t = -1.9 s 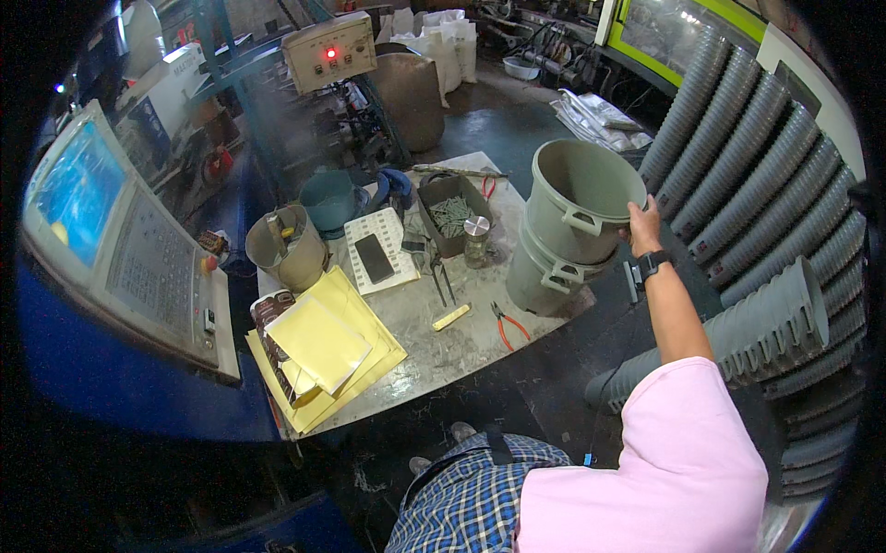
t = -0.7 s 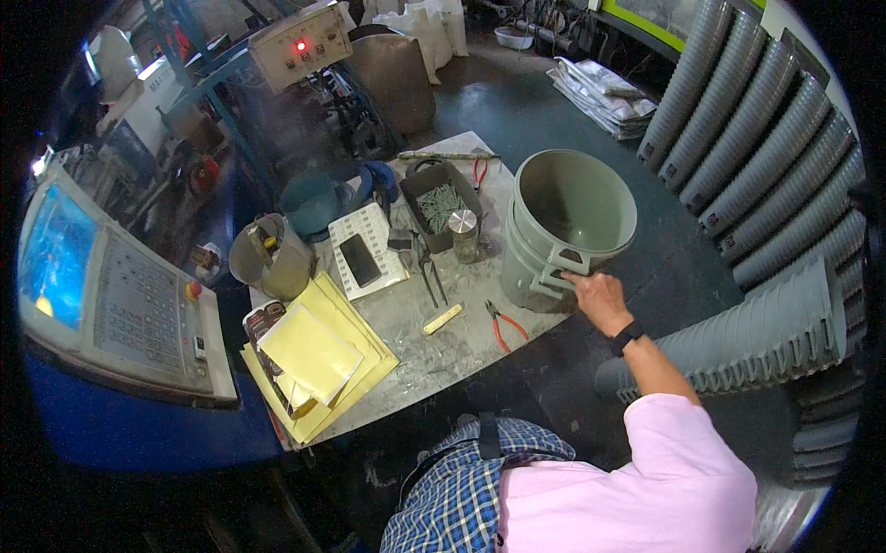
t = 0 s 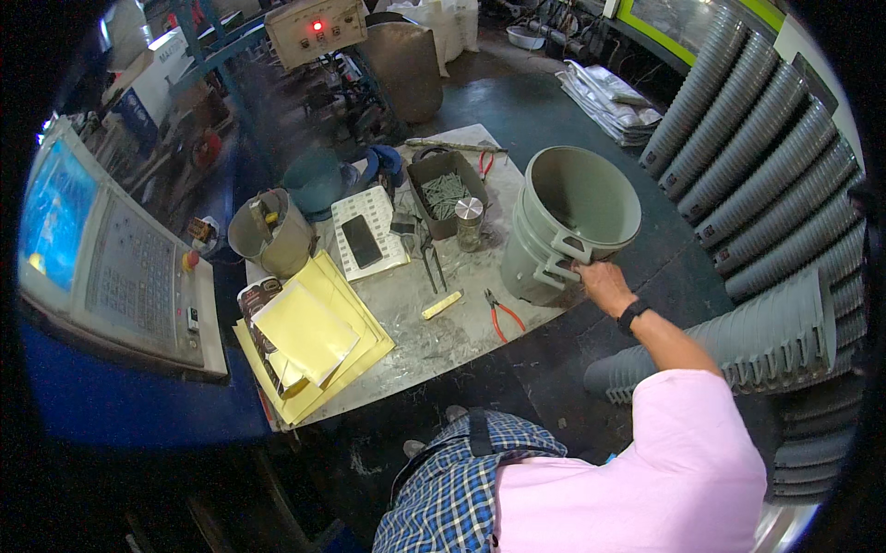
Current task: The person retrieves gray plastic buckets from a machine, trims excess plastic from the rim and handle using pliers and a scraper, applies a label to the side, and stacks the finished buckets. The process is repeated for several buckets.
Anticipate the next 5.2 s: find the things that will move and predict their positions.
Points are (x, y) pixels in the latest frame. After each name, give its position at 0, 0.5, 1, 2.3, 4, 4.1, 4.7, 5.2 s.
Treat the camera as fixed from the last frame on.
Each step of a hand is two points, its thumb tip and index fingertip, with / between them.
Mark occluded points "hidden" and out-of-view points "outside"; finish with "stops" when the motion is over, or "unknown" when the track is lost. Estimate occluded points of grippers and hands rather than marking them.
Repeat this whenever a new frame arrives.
left hand: outside outside outside/(333, 549) (337, 545)/(329, 537) outside outside outside outside
right hand: (583, 274)/(577, 267) (580, 275)/(572, 279) (570, 269)/(571, 269) (581, 265)/(586, 267) (358, 421)/(379, 415) (348, 427)/(369, 420) outside outside

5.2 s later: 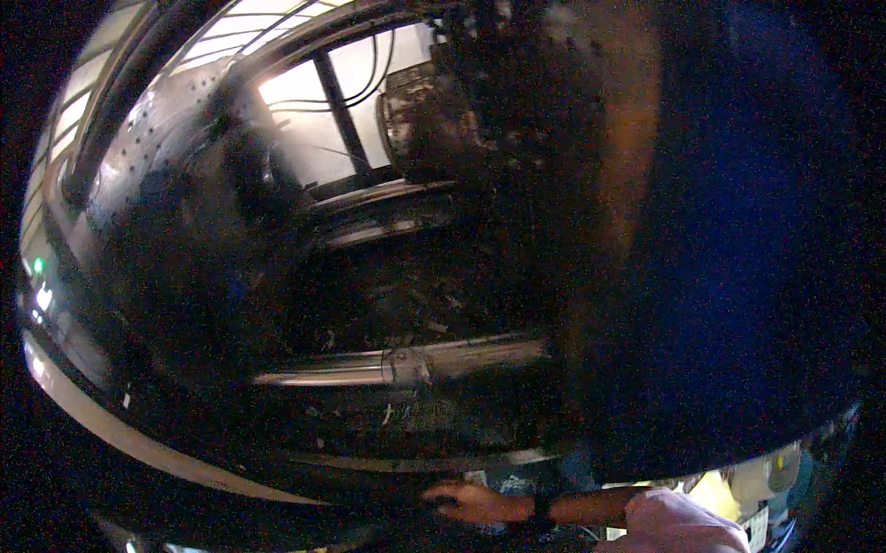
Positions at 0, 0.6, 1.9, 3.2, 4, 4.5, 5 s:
gray plastic bucket: hidden hidden (334, 181) (658, 538) outside outside outside
blue sliding machine door: (180, 477) (142, 446) (142, 446) (402, 549) (641, 505) (659, 522) (659, 522)
left hand: (303, 541)/(288, 532) (205, 487)/(204, 488) (205, 500)/(207, 503) outside/(435, 548) (607, 530)/(573, 522) outside outside
right hand: (440, 512)/(420, 492) (398, 194)/(392, 191) (346, 166)/(354, 154) outside outside outside unknown

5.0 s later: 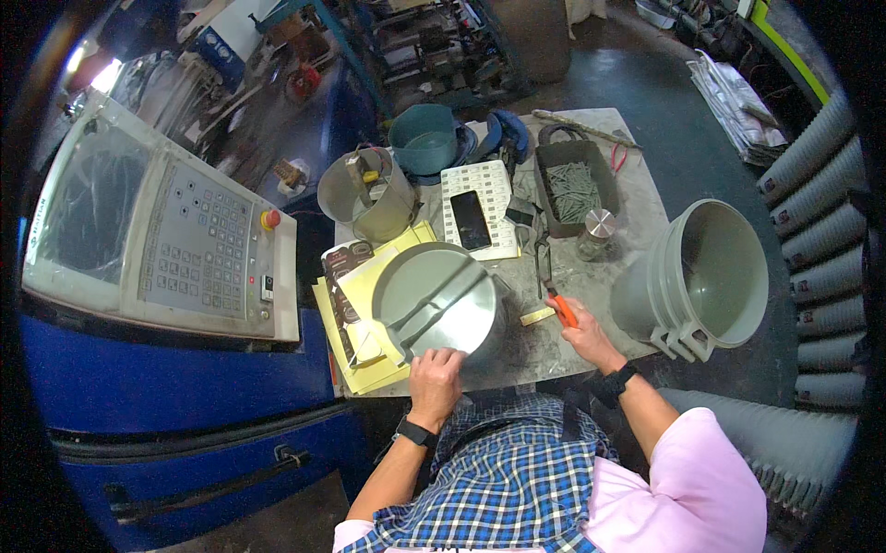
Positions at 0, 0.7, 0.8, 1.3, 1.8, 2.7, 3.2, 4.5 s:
gray plastic bucket: (438, 304) (452, 314) (448, 315) (442, 322) (454, 316) (454, 316) (454, 316) (496, 382)
orange-handled pliers: (558, 304) (460, 308) (459, 308) (461, 314) (551, 340) (600, 323) stops
yellow utility knife: (537, 315) (537, 315) (537, 315) (537, 315) (537, 315) (553, 323) (558, 289) (611, 327)
left hand: (453, 369)/(462, 359) (466, 381)/(468, 376) (467, 383)/(467, 377) (447, 308)/(441, 308) (493, 170)/(486, 155) (398, 463)/(397, 460) (403, 402)/(403, 398) (434, 420)/(444, 399)
right hand: (565, 330)/(549, 303) (486, 309)/(478, 289) (487, 307)/(478, 285) (486, 313)/(493, 305) (562, 356)/(558, 351) (542, 326)/(550, 322) (549, 312)/(548, 296) (630, 338)/(610, 322)

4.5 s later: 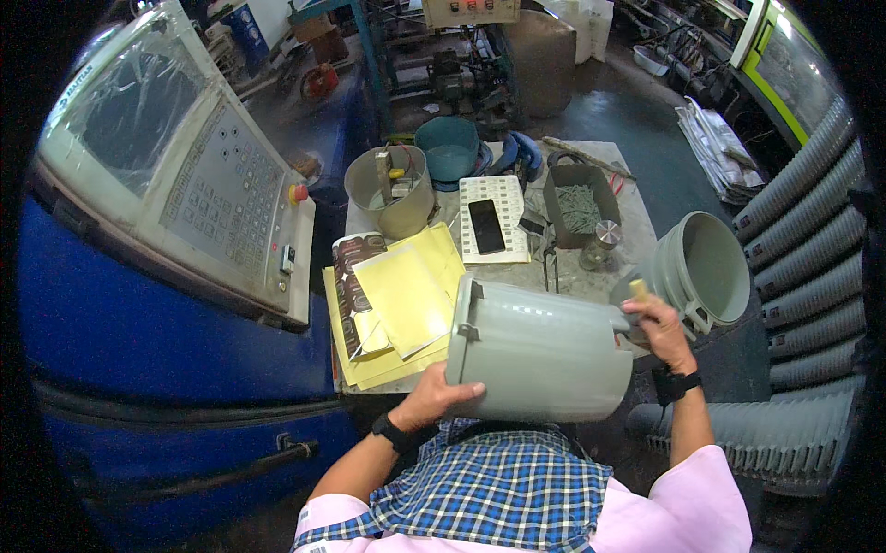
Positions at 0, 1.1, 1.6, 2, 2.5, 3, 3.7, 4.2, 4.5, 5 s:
gray plastic bucket: (537, 351) (488, 347) (460, 328) (464, 315) (483, 319) (493, 319) (502, 307) (510, 343) (518, 324) (509, 309)
yellow utility knife: (638, 294) (539, 349) (578, 300) (563, 341) (567, 344) (573, 334) (592, 345) (580, 334) (581, 324) (567, 321)
left hand: (483, 386)/(487, 369) (502, 417)/(495, 411) (494, 391)/(501, 373) (500, 368)/(502, 364) (516, 375)/(517, 373) (523, 374)/(522, 372) (573, 309)/(569, 278) (442, 326)/(450, 330) (487, 331)/(464, 325) (483, 339)/(461, 330)
right hand: (644, 316)/(629, 300) (543, 361)/(532, 336) (578, 310)/(580, 291) (573, 352)/(575, 342) (577, 350)/(578, 347) (589, 338)/(588, 336) (585, 328)/(578, 325) (571, 335)/(556, 337) (573, 307)/(567, 318) (557, 310)/(554, 324)

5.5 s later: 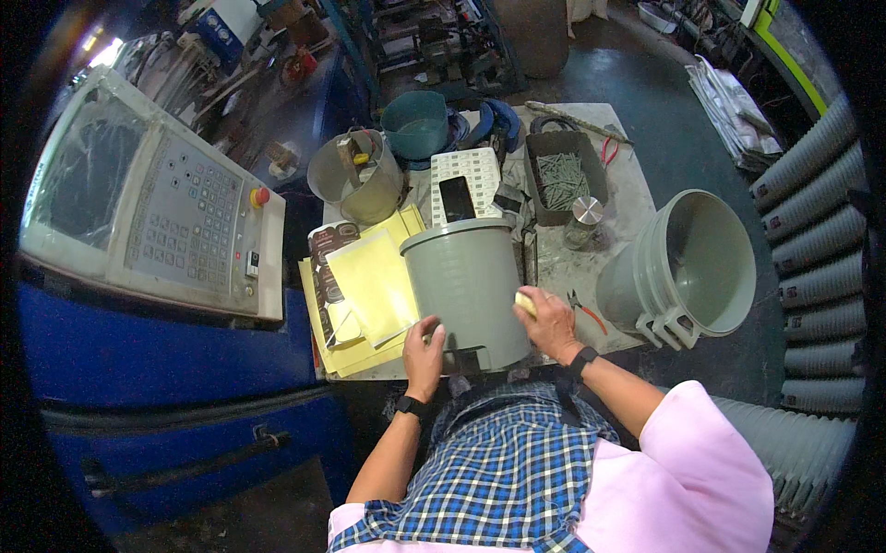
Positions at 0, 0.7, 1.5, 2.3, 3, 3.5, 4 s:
gray plastic bucket: (465, 294) (469, 291) (467, 289) (429, 290) stops
yellow utility knife: (525, 303) (512, 338) (508, 338) (548, 307) stops
barcode label sheet with yellow backing: (371, 286) (371, 286) (371, 286) (386, 289) (360, 301) (361, 333) (364, 354)
left hand: (442, 328)/(436, 321) (473, 334)/(465, 334) (475, 336)/(476, 339) (382, 348)/(370, 347) (385, 362)/(387, 351) (344, 384)/(345, 375) (360, 433)/(370, 424)
right hand: (519, 308)/(526, 291) (512, 350)/(514, 333) (507, 347)/(509, 330) (571, 333)/(577, 337) (410, 308)/(410, 314) (388, 339)/(385, 330) (392, 322)/(382, 311)

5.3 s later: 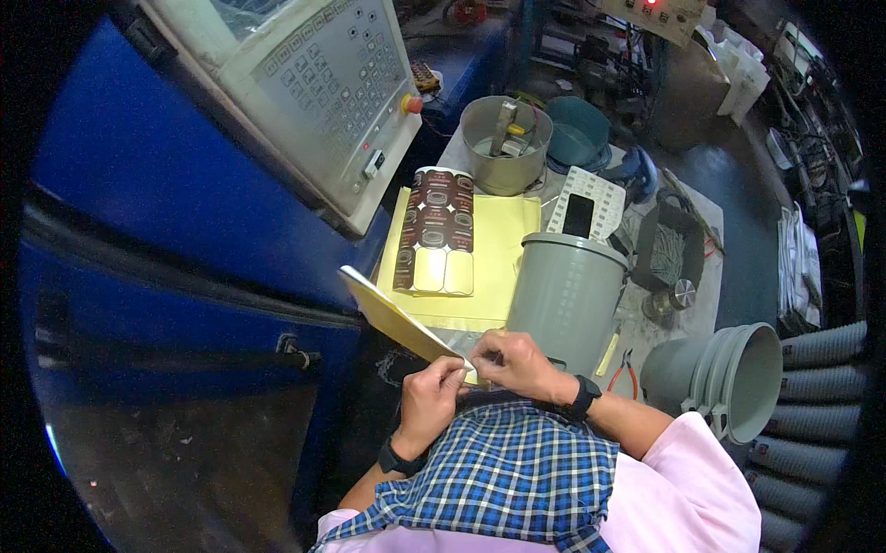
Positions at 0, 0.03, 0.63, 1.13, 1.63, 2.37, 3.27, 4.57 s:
barcode label sheet with yellow backing: (408, 326) (409, 323) (407, 300) (480, 257) (469, 239) stops
small white barcode sticker: hidden hidden (469, 345) (550, 307) (577, 404) hidden hidden hidden
sheet of brown product labels: (436, 229) (436, 229) (436, 229) (436, 229) (436, 229) (436, 229) (421, 233) (417, 218)
left hand: (463, 370)/(466, 367) (463, 368)/(466, 365) (461, 346)/(460, 347) (464, 256)/(464, 252) (439, 256)/(431, 244) (526, 366)/(561, 355) (389, 294)/(392, 295) (433, 283)/(433, 284)
right hand: (477, 366)/(477, 357) (478, 365)/(478, 356) (472, 347)/(471, 339) (568, 309)/(560, 304) (587, 411)/(584, 407) (573, 384)/(571, 370) (575, 432)/(572, 424) (437, 285)/(437, 277)

